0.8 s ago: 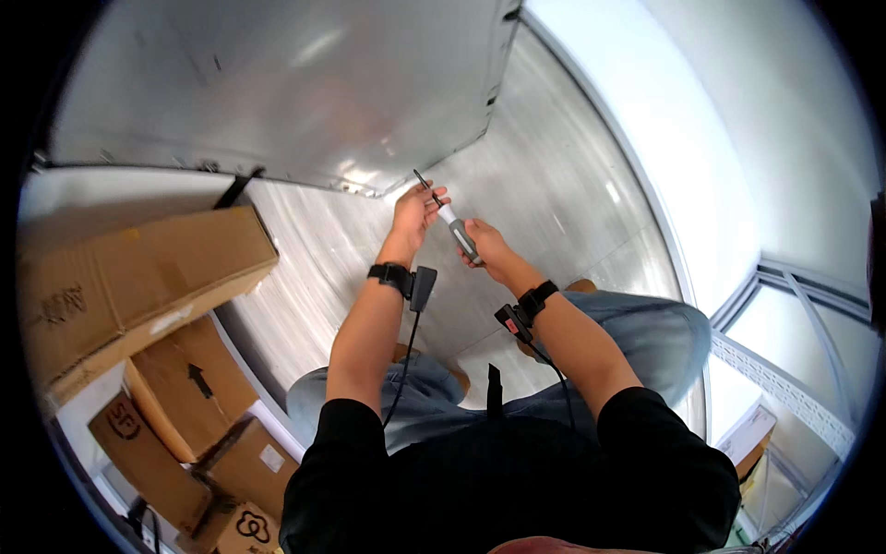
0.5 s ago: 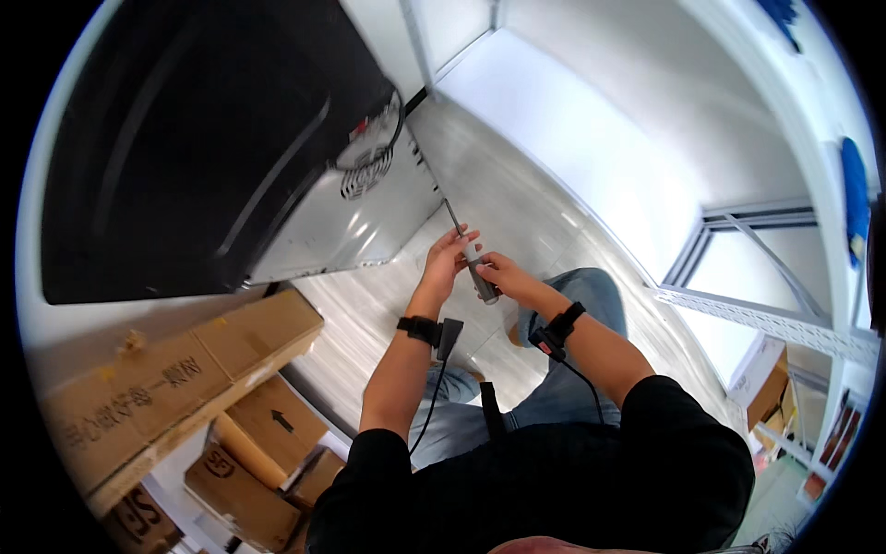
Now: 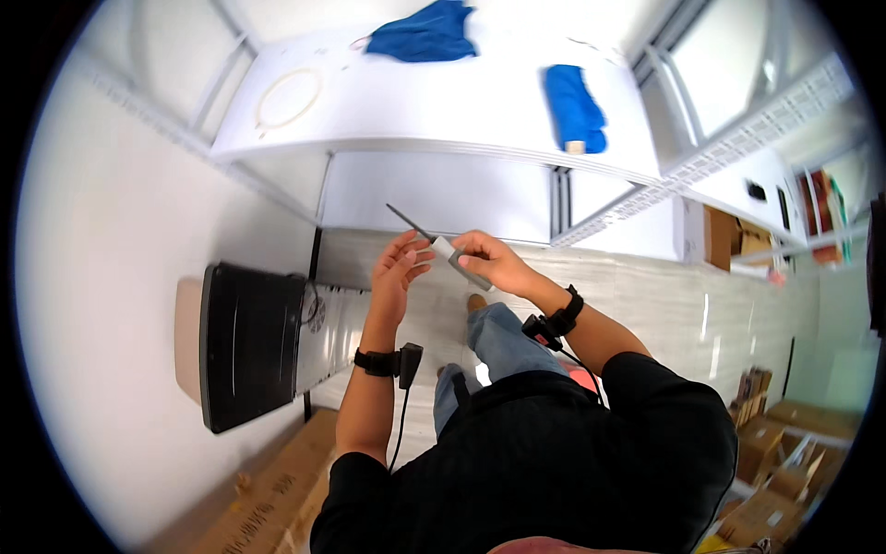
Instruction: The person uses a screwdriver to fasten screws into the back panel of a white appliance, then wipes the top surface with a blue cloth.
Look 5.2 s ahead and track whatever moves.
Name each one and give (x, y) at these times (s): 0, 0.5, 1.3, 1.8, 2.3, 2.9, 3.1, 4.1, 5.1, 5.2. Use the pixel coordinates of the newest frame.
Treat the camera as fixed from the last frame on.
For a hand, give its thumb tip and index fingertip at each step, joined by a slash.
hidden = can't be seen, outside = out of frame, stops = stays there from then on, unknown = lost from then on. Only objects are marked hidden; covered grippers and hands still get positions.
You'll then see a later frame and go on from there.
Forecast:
gray and white screwdriver: (444, 248) (606, 142) (594, 121) (600, 113) stops
folded bright blue cloth: (573, 108) (573, 108) (572, 107) (465, 115) (229, 353) (191, 387) (189, 421) (192, 406) (191, 422) (192, 429)
left hand: (410, 251)/(415, 233) (543, 129)/(526, 120) (563, 124)/(541, 119) (484, 152)/(447, 117) (246, 387)/(232, 380) (231, 413)/(218, 414) (230, 419)/(221, 418) (234, 424)/(222, 424) (233, 412)/(202, 423) (234, 412)/(202, 421)
right hand: (460, 258)/(453, 250) (613, 157)/(615, 142) (599, 137)/(605, 122) (459, 139)/(459, 93) (247, 339)/(211, 303) (215, 384)/(190, 373) (218, 425)/(194, 421) (218, 416)/(199, 422) (221, 404)/(198, 414) (221, 411)/(200, 422)

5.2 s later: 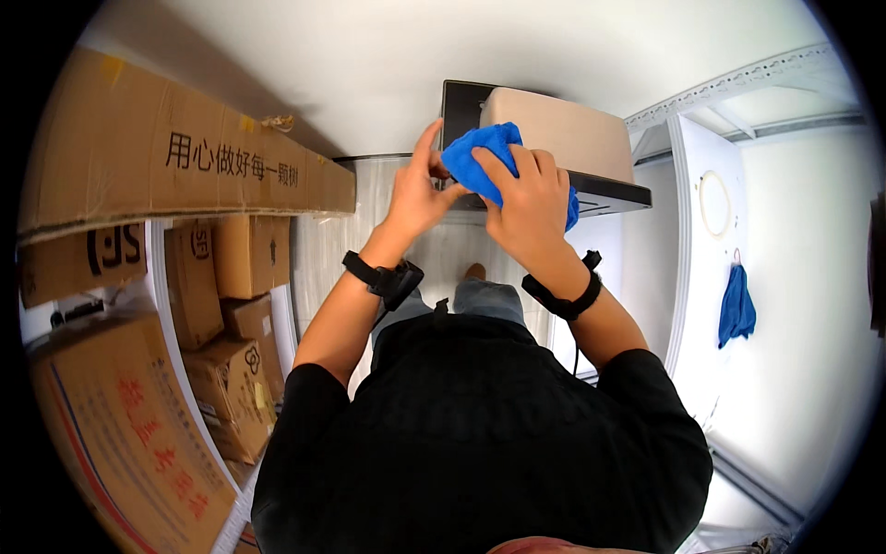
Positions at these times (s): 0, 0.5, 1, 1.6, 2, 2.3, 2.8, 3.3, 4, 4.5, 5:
folded bright blue cloth: (501, 169) (542, 173) (586, 174) (633, 153) (600, 142) (521, 125) (564, 139) (636, 174) (628, 213) (637, 203) (603, 190)
left hand: (470, 186)/(439, 121) (470, 188)/(469, 132) (488, 137)/(493, 126) (471, 130)/(479, 114) (476, 136)/(481, 128) (462, 137)/(465, 131) (465, 136)/(472, 138) (451, 133)/(458, 136) (599, 191)/(613, 178) (599, 182)/(616, 171) (485, 152)/(486, 139)
right hand: (499, 192)/(480, 154) (545, 186)/(541, 149) (567, 175)/(581, 143) (620, 142)/(643, 113) (568, 142)/(590, 110) (504, 134)/(507, 103) (536, 150)/(550, 115) (622, 181)/(644, 152) (629, 212)/(647, 187) (630, 212)/(657, 176) (595, 215)/(612, 176)

